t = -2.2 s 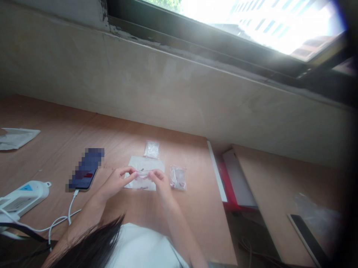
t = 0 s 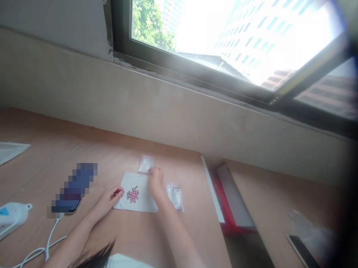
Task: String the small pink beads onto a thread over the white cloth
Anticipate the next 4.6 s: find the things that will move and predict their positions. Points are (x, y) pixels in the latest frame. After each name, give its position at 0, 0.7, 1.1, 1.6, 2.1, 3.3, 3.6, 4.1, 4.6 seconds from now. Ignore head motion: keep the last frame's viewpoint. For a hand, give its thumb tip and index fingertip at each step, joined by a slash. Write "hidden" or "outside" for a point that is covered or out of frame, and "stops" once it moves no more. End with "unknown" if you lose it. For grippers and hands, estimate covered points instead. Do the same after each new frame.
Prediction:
small clear zip bag: (147, 164) (146, 165) (153, 165) (140, 193) (137, 200) (133, 197) (130, 198) (120, 193) (121, 193)
left hand: (123, 192)/(125, 192) (123, 192)/(125, 192) (124, 191)/(126, 191) (130, 195)/(132, 197) (136, 196)/(135, 203) (132, 195)/(139, 186) (132, 207)/(138, 186) (122, 199)/(125, 184) (126, 198)/(127, 185)
right hand: (152, 174)/(147, 172) (157, 173)/(151, 170) (163, 172)/(161, 171) (152, 194)/(151, 192) (142, 195)/(140, 199) (141, 198)/(139, 203) (143, 195)/(140, 201) (137, 188)/(135, 187) (133, 188)/(133, 187)

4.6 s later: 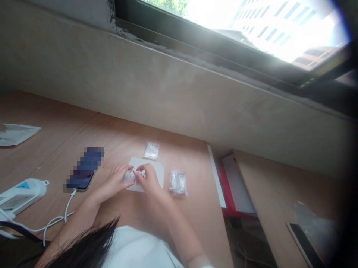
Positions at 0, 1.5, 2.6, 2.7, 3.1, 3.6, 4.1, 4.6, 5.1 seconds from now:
right hand: (140, 173)/(140, 172) (142, 182)/(140, 182) (139, 176)/(139, 175) (141, 177)/(142, 176) (140, 176)/(140, 177) (139, 175)/(138, 175) (142, 178)/(142, 176) (141, 177)/(141, 178) (142, 180)/(140, 175)

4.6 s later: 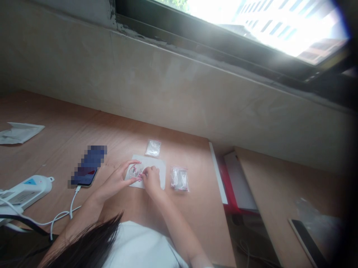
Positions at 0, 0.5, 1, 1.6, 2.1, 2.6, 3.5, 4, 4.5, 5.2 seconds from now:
small clear zip bag: (133, 172) (134, 171) (138, 177) (144, 178) (144, 181) (146, 179) (145, 177) (181, 179) stops
small clear zip bag: (154, 148) (154, 148) (154, 148) (154, 148) (154, 148) (154, 148) (154, 148) (154, 148) (154, 147) (146, 164)
left hand: (138, 177)/(139, 163) (139, 174)/(139, 163) (140, 167)/(140, 169) (141, 171)/(141, 176) (145, 174)/(145, 180) (140, 173)/(140, 177) (144, 170)/(144, 174) (136, 172)/(135, 169) (133, 173)/(135, 171) (138, 165)/(141, 166)
right hand: (143, 174)/(143, 174) (144, 177)/(142, 172) (147, 172)/(145, 171) (152, 172)/(152, 176) (148, 175)/(148, 178) (153, 173)/(154, 178) (153, 174)/(152, 176) (187, 178)/(187, 178) (159, 157)/(156, 153) (160, 161)/(156, 162)

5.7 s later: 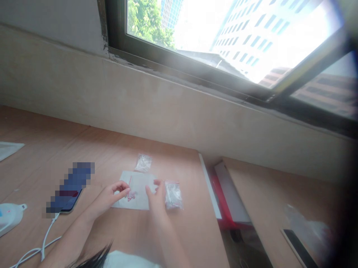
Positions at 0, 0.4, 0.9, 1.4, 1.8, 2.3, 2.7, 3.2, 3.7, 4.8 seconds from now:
small clear zip bag: (138, 185) (133, 195) (130, 195) (125, 195) (122, 190) (119, 192) (118, 192) (119, 193) (120, 193) (122, 189)
left hand: (131, 189)/(131, 194) (135, 194)/(130, 202) (129, 191)/(131, 184) (129, 205)/(135, 183) (127, 196)/(130, 183) (124, 198)/(125, 185) (124, 197)/(125, 185) (125, 197)/(126, 185) (125, 197)/(126, 185) (125, 195)/(129, 182)
right hand: (148, 187)/(152, 183) (136, 191)/(135, 196) (136, 194)/(135, 199) (138, 190)/(135, 195) (139, 189)/(139, 189) (138, 192)/(136, 190) (137, 198)/(135, 197) (135, 194)/(135, 192) (132, 191)/(132, 189) (133, 197)/(132, 196)

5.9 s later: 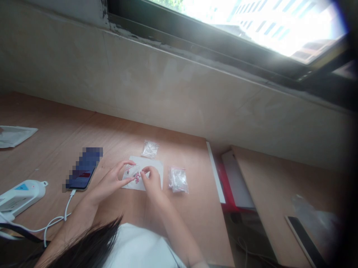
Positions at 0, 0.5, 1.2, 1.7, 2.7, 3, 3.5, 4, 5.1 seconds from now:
small clear zip bag: (130, 172) (130, 173) (130, 173) (130, 171) (137, 178) (138, 178) (139, 180) (143, 180) (181, 180)
left hand: (133, 177)/(136, 165) (132, 178)/(136, 165) (134, 177)/(136, 164) (135, 175)/(134, 163) (137, 169)/(135, 175) (135, 171)/(133, 179) (137, 174)/(135, 182) (141, 176)/(138, 185) (131, 173)/(129, 179)
right hand: (144, 173)/(143, 172) (143, 179)/(141, 178) (141, 178)/(139, 178) (142, 178)/(140, 178) (149, 170)/(145, 173) (148, 170)/(145, 175) (146, 173)/(145, 176) (148, 173)/(149, 179) (168, 164)/(169, 157)

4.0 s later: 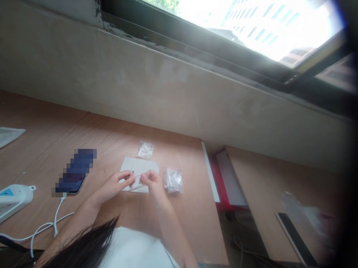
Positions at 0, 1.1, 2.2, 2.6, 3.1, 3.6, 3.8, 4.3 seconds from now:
small clear zip bag: (138, 182) (176, 180) stops
small clear zip bag: (145, 150) (145, 150) (138, 177) (139, 176) (134, 185) (135, 185) (130, 180) (120, 177)
left hand: (135, 177)/(132, 187) (125, 174)/(124, 181) (132, 173)/(133, 180) (134, 176)/(132, 183) (138, 183)/(133, 191) (134, 179)/(138, 174) (132, 180)/(140, 172) (124, 183)/(128, 168)
right hand: (143, 174)/(144, 180) (164, 164)/(164, 158) (150, 169)/(147, 172) (148, 174)/(150, 172) (140, 180)/(139, 185) (143, 182)/(141, 185) (144, 180)/(143, 184) (136, 179)/(136, 179)

